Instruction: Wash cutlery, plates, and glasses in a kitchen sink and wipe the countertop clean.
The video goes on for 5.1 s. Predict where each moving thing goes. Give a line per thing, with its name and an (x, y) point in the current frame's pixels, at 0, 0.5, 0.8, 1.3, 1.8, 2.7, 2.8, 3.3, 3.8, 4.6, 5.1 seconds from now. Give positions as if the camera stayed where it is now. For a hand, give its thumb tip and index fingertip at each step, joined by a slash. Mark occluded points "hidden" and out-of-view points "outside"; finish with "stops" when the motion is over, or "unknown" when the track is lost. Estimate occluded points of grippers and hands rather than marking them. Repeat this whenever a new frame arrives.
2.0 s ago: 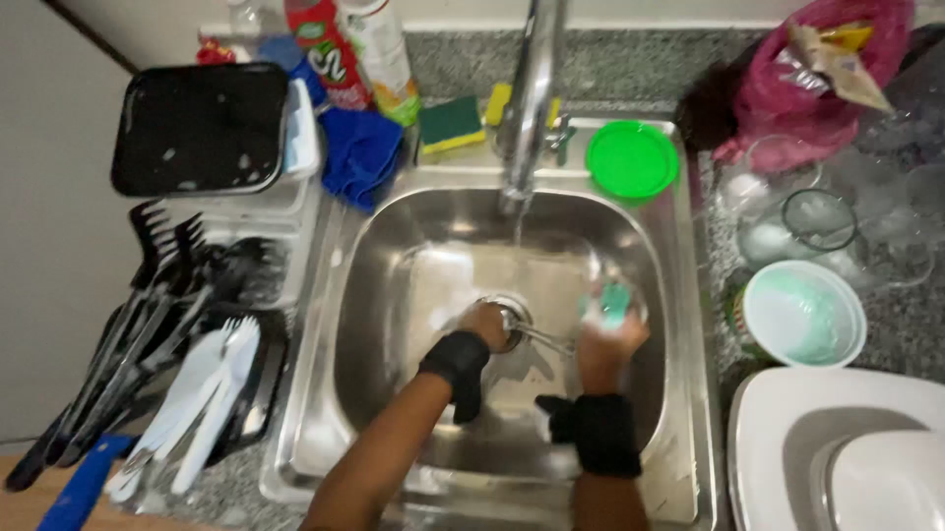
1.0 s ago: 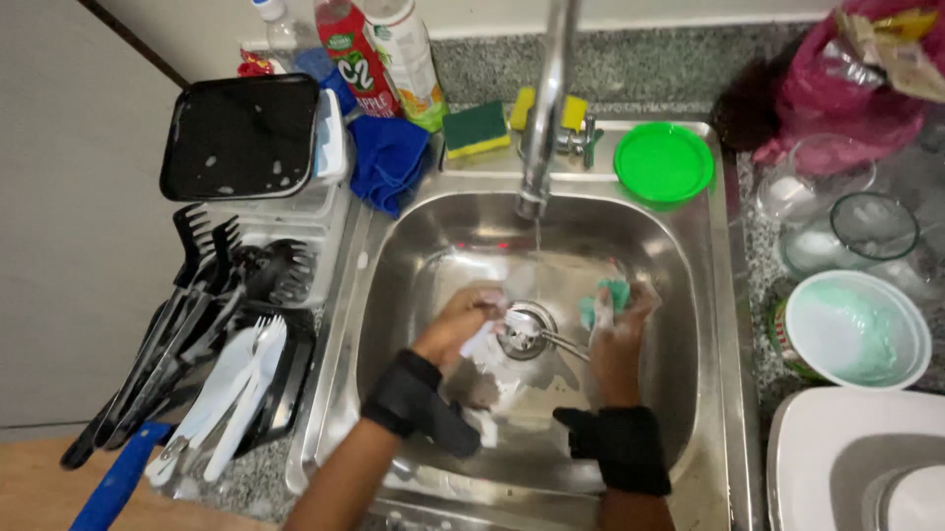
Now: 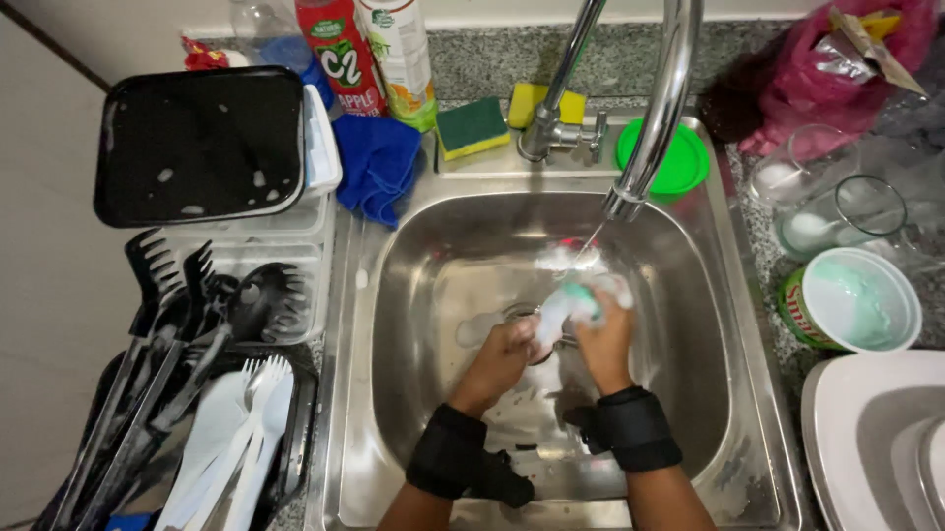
soapy teal sponge: (582, 301) (575, 308) (566, 330) (546, 336) (544, 321) (554, 296) (547, 293) (570, 297) (562, 299) stops
white plastic spoon: (552, 316) (557, 339) (547, 321) (529, 291) (478, 284) (529, 287) (534, 304) (548, 315) hidden hidden hidden
left hand: (537, 342)/(552, 325) (549, 339)/(551, 336) (541, 330)/(543, 314) (521, 307)/(521, 296) (481, 291)/(476, 285) (529, 311)/(532, 305) (534, 319)/(539, 318) (545, 329)/(544, 343) (540, 330)/(544, 337) (542, 333)/(544, 342) (540, 332)/(539, 336)
right hand: (582, 317)/(585, 287) (570, 316)/(573, 296) (542, 331)/(545, 311) (531, 342)/(540, 324) (531, 341)/(536, 305) (572, 306)/(562, 293) (554, 315)/(549, 293) (574, 300)/(573, 287) (581, 306)/(566, 286) (568, 297)/(561, 291) (571, 308)/(558, 297)

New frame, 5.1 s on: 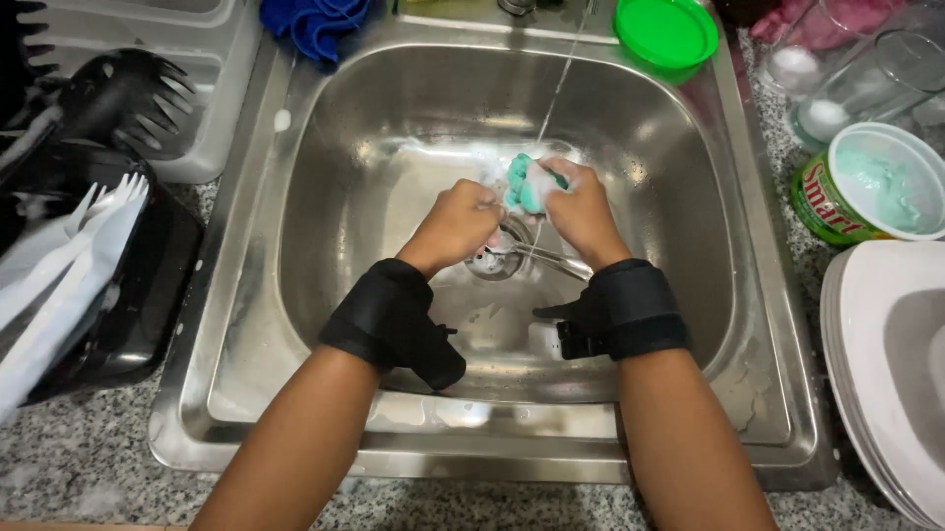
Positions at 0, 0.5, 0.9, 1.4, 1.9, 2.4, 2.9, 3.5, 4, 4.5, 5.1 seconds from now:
soapy teal sponge: (526, 183) (525, 188) (501, 199) (508, 191) (493, 181) (497, 185) (523, 186) (503, 181) (495, 227) (512, 161) (540, 169)
white plastic spoon: hidden hidden hidden hidden (455, 188) (471, 188) (495, 183) (471, 170) (474, 135) (480, 170) (509, 175)
left hand: (499, 210)/(497, 218) (500, 213)/(497, 229) (487, 211)/(479, 229) (480, 213)/(473, 227) (440, 195)/(442, 209) (457, 204)/(451, 209) (466, 213)/(476, 201) (462, 148)/(466, 135) (478, 158)/(459, 137) (486, 184)/(481, 175) (508, 214)/(506, 206)
right hand: (539, 186)/(525, 174) (535, 186)/(521, 177) (515, 228)/(496, 185) (512, 203)/(512, 164) (493, 214)/(499, 146) (514, 219)/(508, 200) (513, 174)/(508, 156) (485, 200)/(485, 161) (502, 232)/(483, 212) (531, 209)/(518, 184) (528, 179)/(549, 160)

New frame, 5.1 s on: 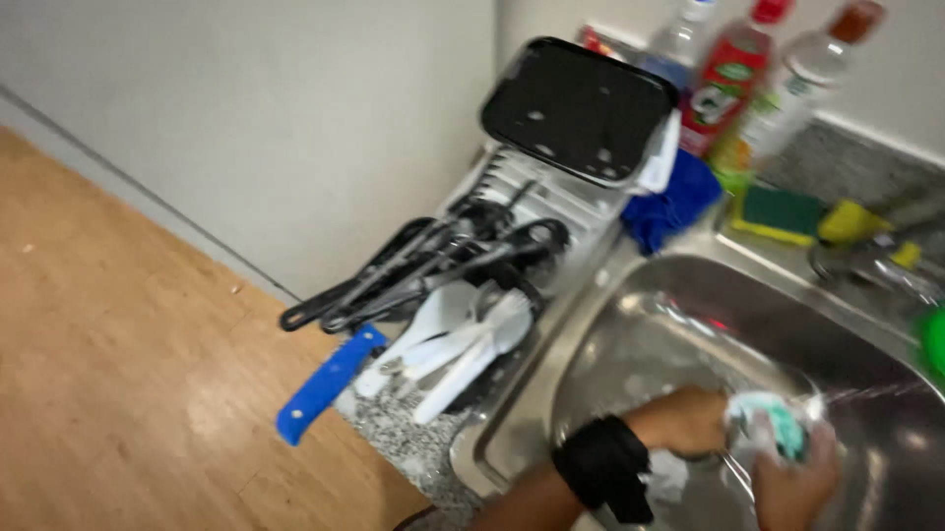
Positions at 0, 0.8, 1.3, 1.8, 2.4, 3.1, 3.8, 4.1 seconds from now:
soapy teal sponge: (775, 426) (743, 429) (741, 434) (757, 422) (729, 412) (764, 387) outside (898, 510)
white plastic spoon: (738, 409) (721, 417) (711, 422) (738, 364) (494, 325) (489, 316) (499, 317) (499, 317)
left hand: (722, 441)/(720, 430) (729, 436)/(757, 430) (700, 445)/(698, 429) (716, 383)/(704, 380) (479, 339)/(475, 327) (477, 334)/(472, 318) (779, 455)/(769, 446) (718, 480)/(714, 471)
right hand: (759, 427)/(788, 425) (751, 460)/(764, 440) (724, 436)/(730, 419) (754, 427)/(765, 416) (723, 412)/(734, 400) (758, 391)/(767, 376) outside (891, 504)/(912, 508)

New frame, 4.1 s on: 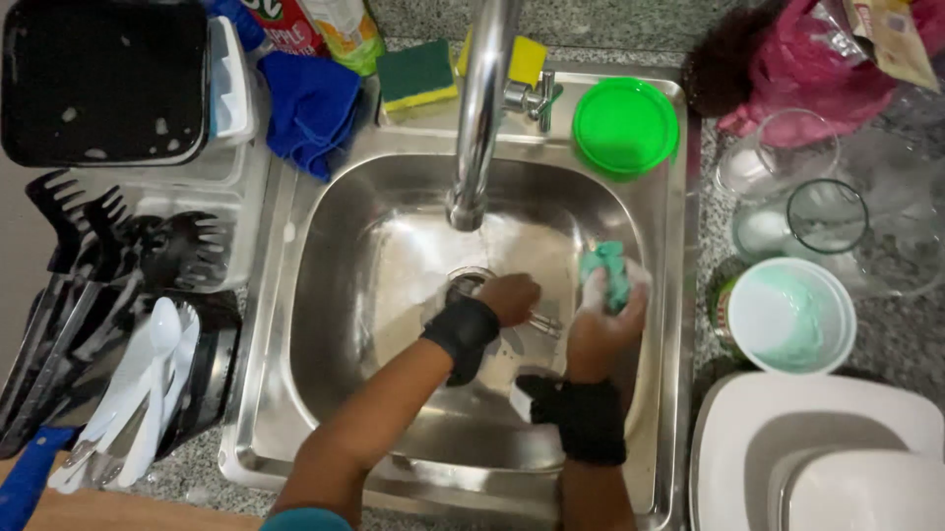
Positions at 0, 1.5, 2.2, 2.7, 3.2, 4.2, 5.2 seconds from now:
soapy teal sponge: (607, 273) (610, 264) (514, 240) (547, 242) (497, 256) (495, 288) (598, 240)
metal fork: hidden (507, 306) (432, 272) (467, 275) (421, 278) (438, 292) (435, 321)
left hand: (532, 307)/(528, 300) (480, 278)/(497, 260) (407, 274)/(413, 267) (419, 300)/(444, 288) (384, 296)/(400, 287) (384, 313)/(403, 301) (419, 332)/(422, 322)
right hand: (599, 271)/(617, 264) (608, 260)/(627, 251) (508, 240)/(510, 219) (532, 228)/(552, 219) (512, 282)/(521, 248) (492, 292)/(489, 258) (614, 204)/(601, 222)

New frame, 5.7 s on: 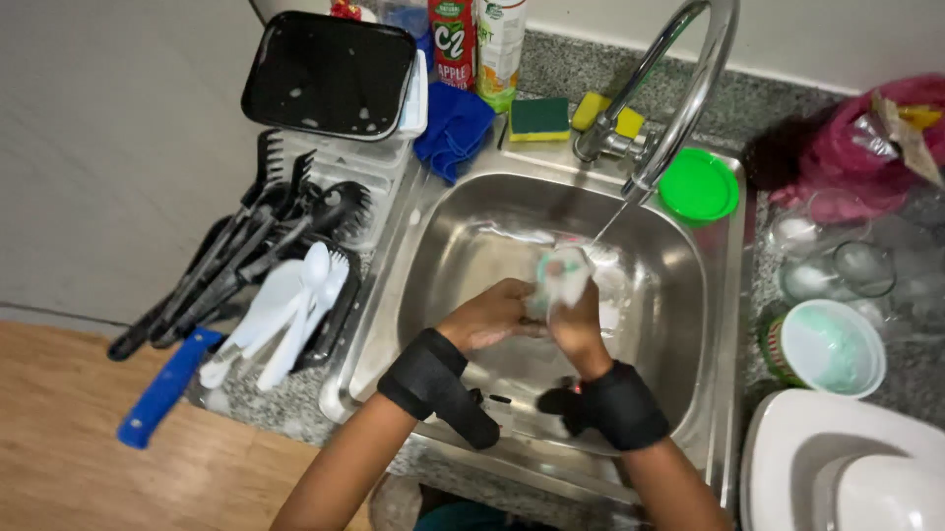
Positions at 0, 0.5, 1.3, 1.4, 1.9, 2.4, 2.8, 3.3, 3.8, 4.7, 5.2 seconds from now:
soapy teal sponge: (558, 276) (553, 299) (640, 263) (637, 261) (622, 267) (638, 278) (578, 263) (601, 274) (629, 283) (560, 260) (645, 263)
metal fork: (538, 294) (545, 278) (579, 287) (583, 274) (566, 273) (546, 291) (544, 291) (549, 297) (558, 287) (528, 286) (544, 272)
left hand: (531, 325)/(551, 314) (502, 329)/(524, 305) (553, 315)/(567, 286) (557, 302)/(577, 274) (529, 299)/(557, 283) (521, 316)/(542, 304) (524, 315)/(549, 300) (513, 330)/(543, 306) (511, 329)/(541, 300) (519, 303)/(543, 287) (515, 293)/(528, 283)
right hand: (563, 271)/(552, 265) (547, 316)/(544, 278) (627, 238)/(616, 267) (629, 234)/(616, 262) (615, 288)/(612, 254) (629, 293)/(638, 260) (570, 296)/(568, 251) (606, 307)/(590, 268) (631, 284)/(627, 264) (563, 288)/(575, 248) (635, 272)/(639, 251)

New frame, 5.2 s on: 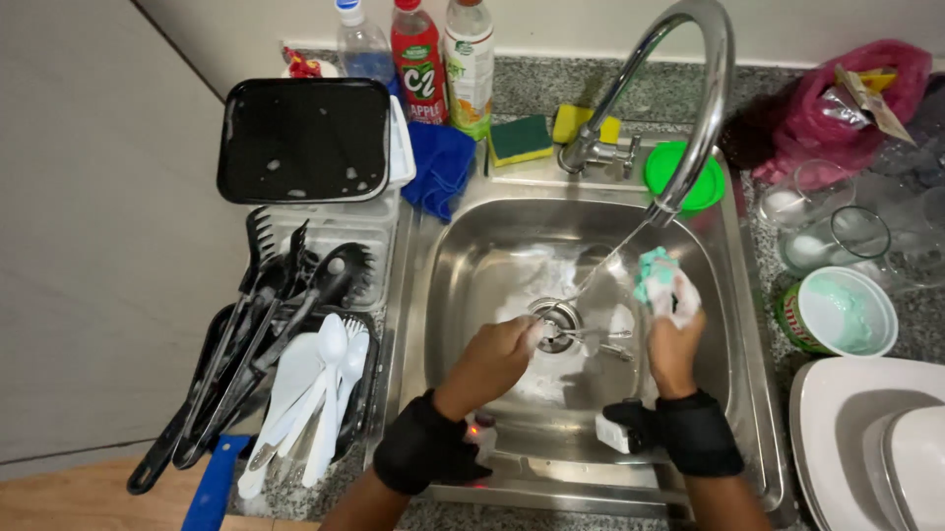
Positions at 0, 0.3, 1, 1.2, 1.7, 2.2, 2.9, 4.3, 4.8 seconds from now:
soapy teal sponge: (657, 276) (570, 310) (573, 316) (634, 288) (610, 297) (591, 318) (578, 285) (630, 329) (657, 302)
metal fork: (563, 305) (562, 305) (560, 305) (575, 314) (573, 326) (557, 325) (551, 314) (583, 361) (544, 362)
left hand: (538, 333)/(547, 319) (538, 335)/(542, 318) (546, 343)/(559, 330) (549, 347)/(569, 334) (550, 351)/(578, 329) (548, 342)/(573, 315) (541, 336)/(566, 320) (569, 390)/(597, 365) (529, 427)/(536, 390)
right hand: (649, 287)/(648, 264) (583, 332)/(575, 307) (581, 337)/(569, 314) (632, 316)/(632, 286) (617, 328)/(606, 294) (614, 277)/(589, 289) (575, 299)/(582, 279) (636, 340)/(612, 307) (647, 308)/(634, 278)

